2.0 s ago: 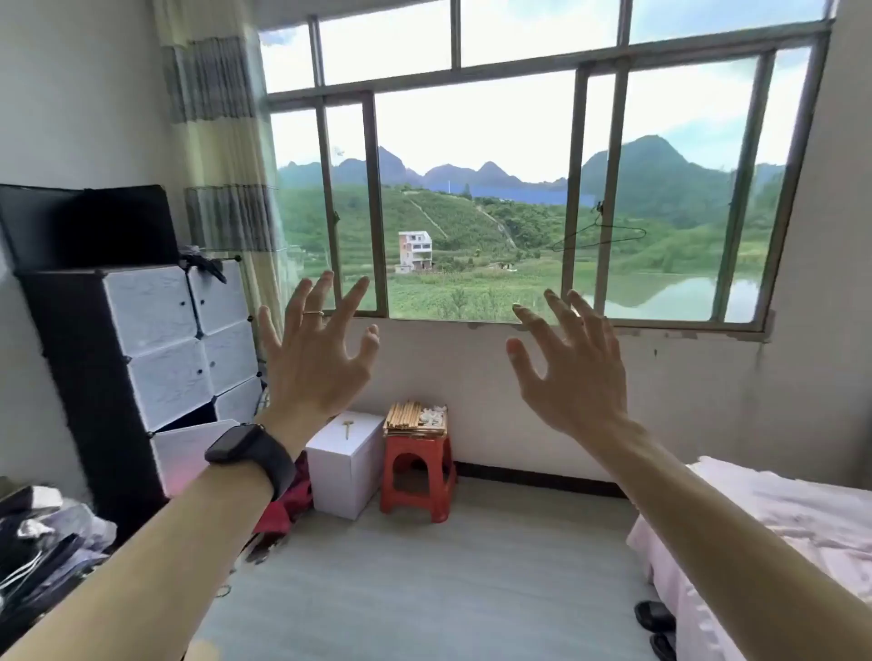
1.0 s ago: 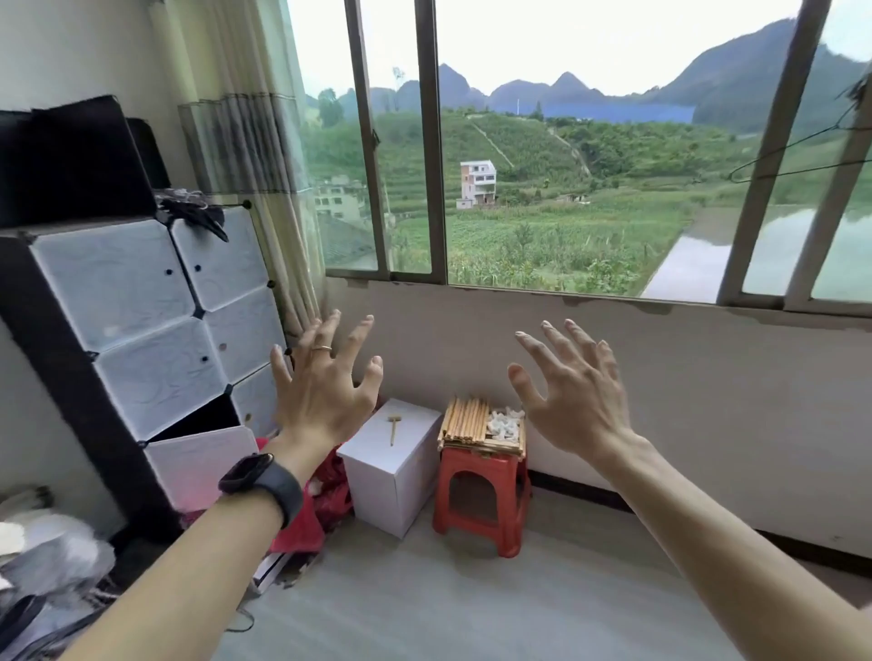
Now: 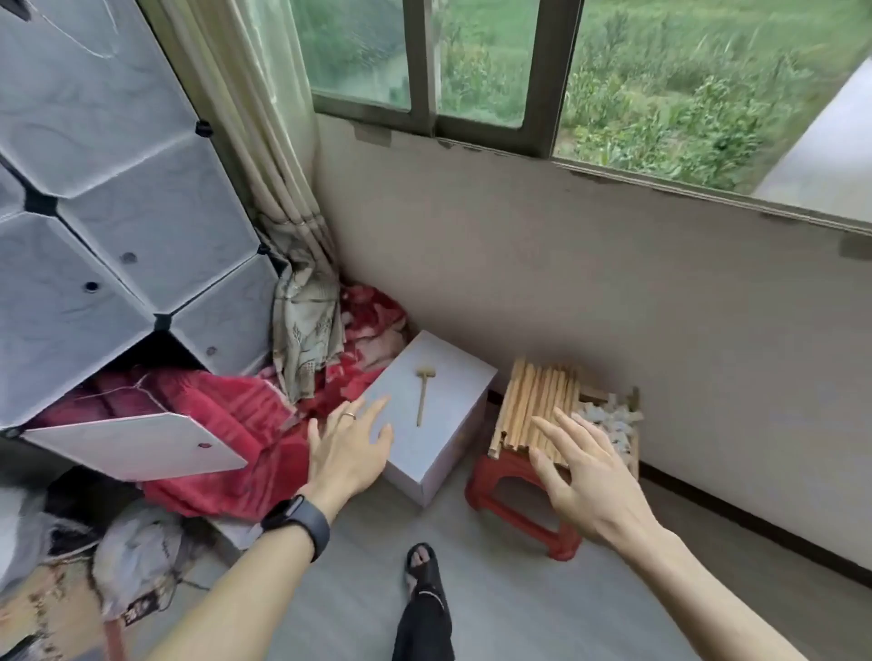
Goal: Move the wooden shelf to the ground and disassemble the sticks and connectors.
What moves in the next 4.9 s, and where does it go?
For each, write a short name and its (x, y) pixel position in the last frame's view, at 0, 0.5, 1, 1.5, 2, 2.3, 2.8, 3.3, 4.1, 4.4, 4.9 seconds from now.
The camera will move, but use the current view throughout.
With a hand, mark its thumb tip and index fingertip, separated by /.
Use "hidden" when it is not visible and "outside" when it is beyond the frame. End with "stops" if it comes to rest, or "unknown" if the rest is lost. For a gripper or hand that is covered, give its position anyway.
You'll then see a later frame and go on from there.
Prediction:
small wooden mallet: (422, 393) (422, 393) (422, 393) (432, 392) (521, 393) (531, 399) (521, 410) (523, 412) (514, 432) (529, 426) (627, 636)
stacked slatted wooden shelf panels: (567, 425) (567, 425) (567, 425) (567, 425) (567, 425) (567, 425) (565, 424) (566, 425) (557, 462) (584, 474) outside
handful of white plastic connectors: (612, 423) (612, 423) (612, 423) (612, 423) (612, 423) (612, 423) (602, 434) (602, 435) (601, 482) (641, 508) outside
left hand: (387, 422)/(384, 391) (411, 388)/(409, 378) (423, 400)/(415, 394) (429, 402)/(428, 397) (515, 405)/(513, 400) (533, 414)/(526, 408) (499, 392)/(492, 399) (504, 396)/(509, 405) (491, 413)/(498, 414) (503, 401)/(515, 404) (594, 556)/(612, 562)
right hand: (537, 449)/(537, 411) (458, 386)/(465, 379) (442, 423)/(444, 400) (444, 394)/(446, 398) (565, 422)/(562, 420) (636, 437)/(646, 439) (639, 440)/(632, 441) (636, 439)/(623, 437) (637, 500)/(625, 497) (691, 540)/(672, 533) outside

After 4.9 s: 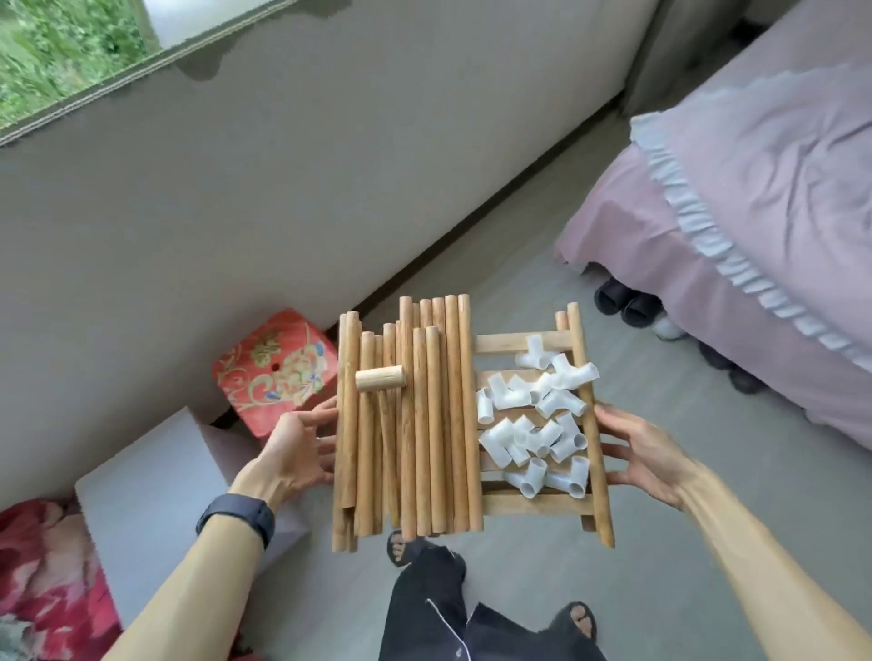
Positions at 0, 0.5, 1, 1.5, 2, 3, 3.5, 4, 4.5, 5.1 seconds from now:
small wooden mallet: (386, 420) (695, 430) (755, 379) (688, 439) (624, 474) (598, 493) (604, 492) (656, 515) (736, 557) (748, 571)
stacked slatted wooden shelf panels: (470, 427) (778, 463) (817, 413) (731, 456) (656, 481) (627, 496) stops
handful of white plastic connectors: (535, 412) (844, 469) outside (763, 462) (683, 481) (654, 484) stops
left hand: (333, 416)/(347, 401) (607, 404)/(623, 400) (698, 348)/(701, 359) (657, 418)/(658, 433) (597, 456)/(599, 471) (590, 484)/(574, 482) (605, 501)/(598, 500) (656, 517)/(649, 514) (637, 525)/(630, 496) (633, 521)/(626, 496)
right hand: (592, 408)/(571, 408) outside outside (812, 465)/(797, 456) (717, 483)/(706, 477) (688, 487)/(684, 486) (643, 506)/(639, 499) (651, 499)/(645, 498) (728, 538)/(731, 547) (727, 536)/(734, 531)

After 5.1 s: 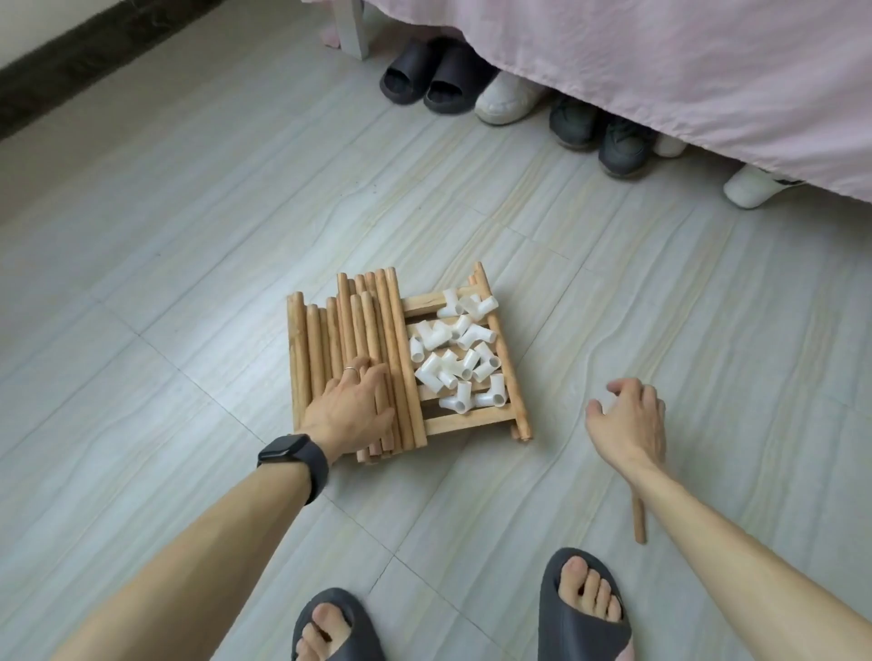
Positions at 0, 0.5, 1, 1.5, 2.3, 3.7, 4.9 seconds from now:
small wooden mallet: (634, 461) (607, 419) (607, 419) hidden hidden hidden hidden
bundle of wooden sticks: hidden (340, 368) (342, 373) (285, 371) (164, 482) (108, 616) (82, 633)
bundle of wooden sticks: hidden (398, 357) (398, 357) (394, 356) (401, 355) (188, 536) (132, 592)
left hand: (392, 407)/(386, 362) (399, 378)/(334, 353) (368, 361)/(337, 358) (298, 357)/(286, 355) (194, 454)/(177, 448) (132, 586)/(102, 580) (131, 611)/(83, 593)
right hand: (598, 403)/(612, 391) (410, 381)/(407, 341) (423, 379)/(411, 341) (356, 339)/(394, 302) (362, 329)/(384, 331) (150, 532)/(150, 529) (170, 601)/(147, 584)

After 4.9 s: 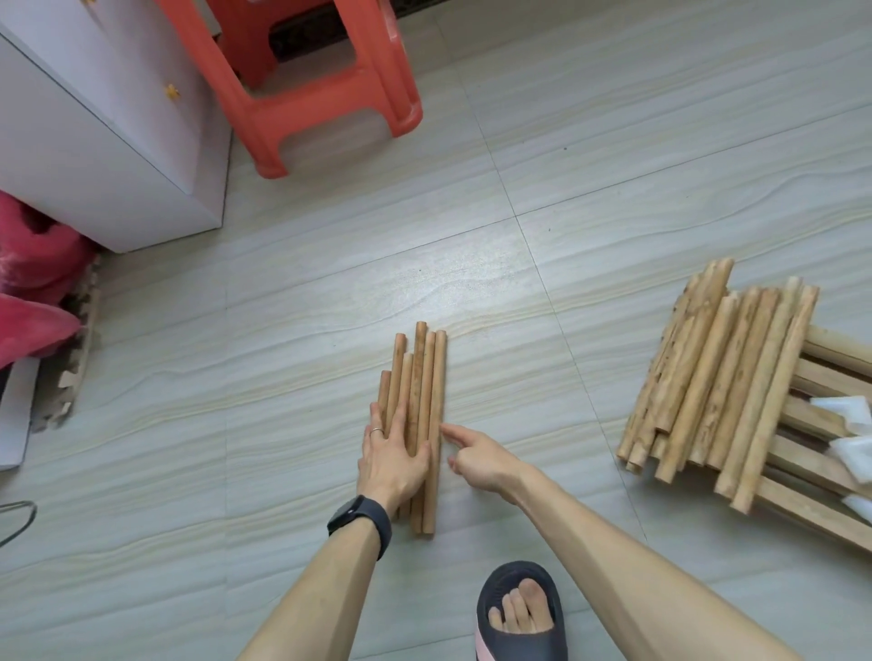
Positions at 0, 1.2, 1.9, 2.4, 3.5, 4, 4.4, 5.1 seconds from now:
bundle of wooden sticks: (698, 382) (690, 373) (537, 364) (351, 415) (360, 416) stops
bundle of wooden sticks: (763, 393) (740, 388) (677, 405) (469, 437) (474, 421) stops
bundle of wooden sticks: hidden hidden (721, 373) (721, 373) (721, 373) (701, 382) (709, 375) (611, 390)
left hand: (427, 441)/(400, 399) (701, 379)/(675, 356) (556, 378)/(542, 364) (355, 443)/(349, 422) (560, 424)/(569, 382) (586, 399)/(579, 377) (672, 405)/(661, 367) (632, 336)/(614, 325)
right hand: (467, 463)/(445, 430) (728, 374)/(751, 370) (640, 395)/(659, 385) (457, 436)/(473, 413) (688, 362)/(689, 350) (668, 383)/(731, 377) (678, 387)/(733, 379) (623, 404)/(623, 395)

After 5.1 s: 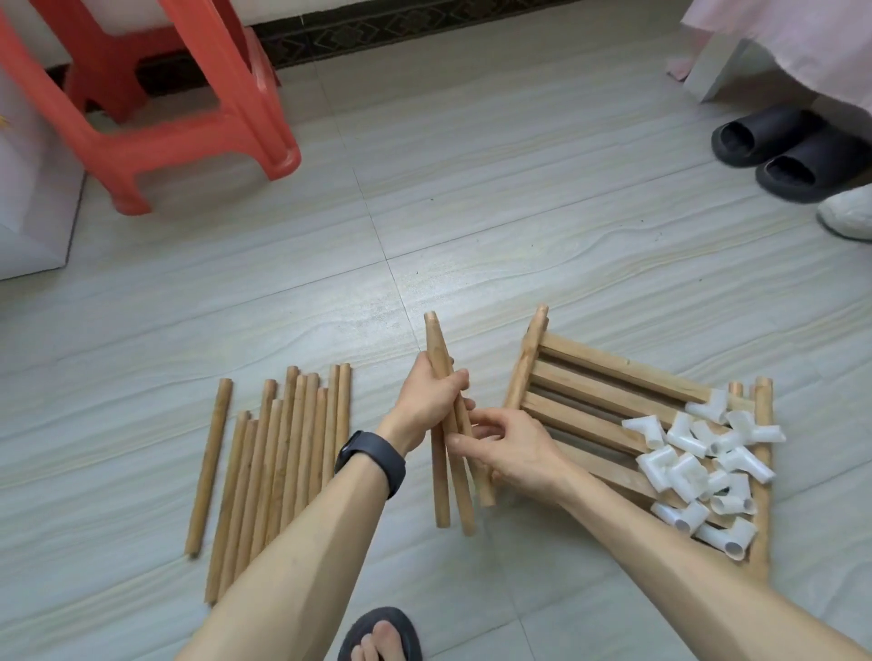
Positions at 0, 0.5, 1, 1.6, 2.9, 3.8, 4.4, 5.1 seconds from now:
bundle of wooden sticks: (452, 425) (277, 449) (270, 453) (277, 443) stops
handful of white plastic connectors: (702, 457) (702, 457) (702, 457) (702, 457) (698, 455) (709, 435) (408, 566) outside
left hand: (464, 374)/(452, 364) (284, 429)/(248, 394) (286, 440)/(255, 389) (626, 500)/(655, 421) (671, 499)/(680, 436) (669, 452)/(689, 433) (381, 527)/(391, 474) outside/(210, 639)
right hand: (447, 440)/(457, 430) (374, 495)/(390, 448) (377, 485)/(398, 429) (682, 551)/(703, 493) (699, 482)/(711, 441) (699, 448)/(690, 423) (414, 520)/(401, 503) outside/(227, 640)

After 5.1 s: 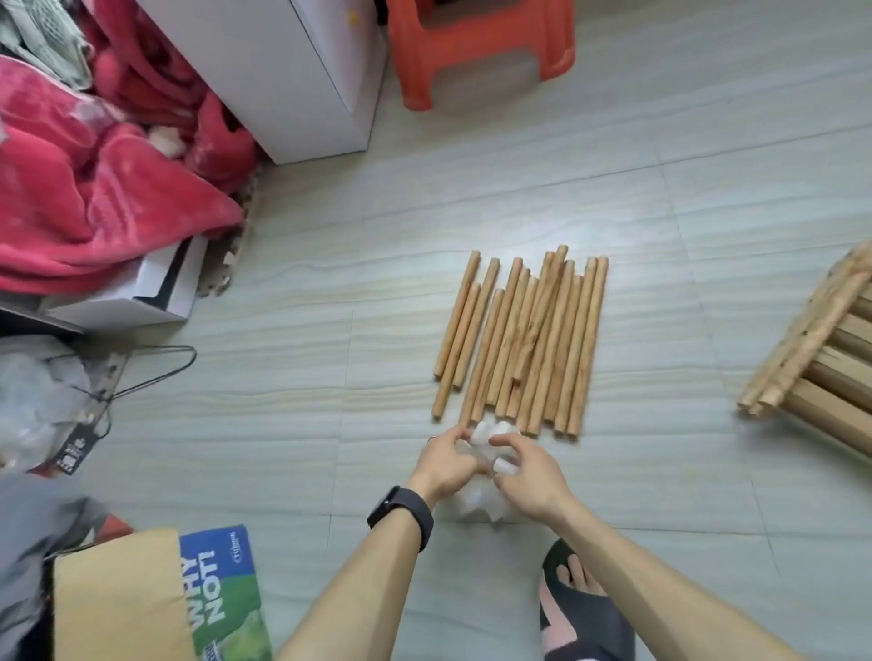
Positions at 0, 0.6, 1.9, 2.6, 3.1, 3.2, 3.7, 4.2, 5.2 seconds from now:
small bunch of white plastic connectors: outside outside outside outside (589, 424) (588, 424) (551, 456) (565, 458) hidden
small bunch of white plastic connectors: hidden hidden outside outside (683, 464) (653, 456) (632, 388) (590, 463) hidden
left hand: (486, 467)/(478, 439) (707, 370)/(701, 348) outside outside (599, 453)/(600, 442) (597, 451)/(600, 436) (524, 465)/(544, 448) (571, 474)/(569, 439) outside
right hand: (500, 475)/(489, 445) (822, 374)/(793, 349) outside outside (697, 457)/(708, 488) (668, 452)/(678, 480) (608, 429)/(636, 405) (594, 480)/(582, 440) outside

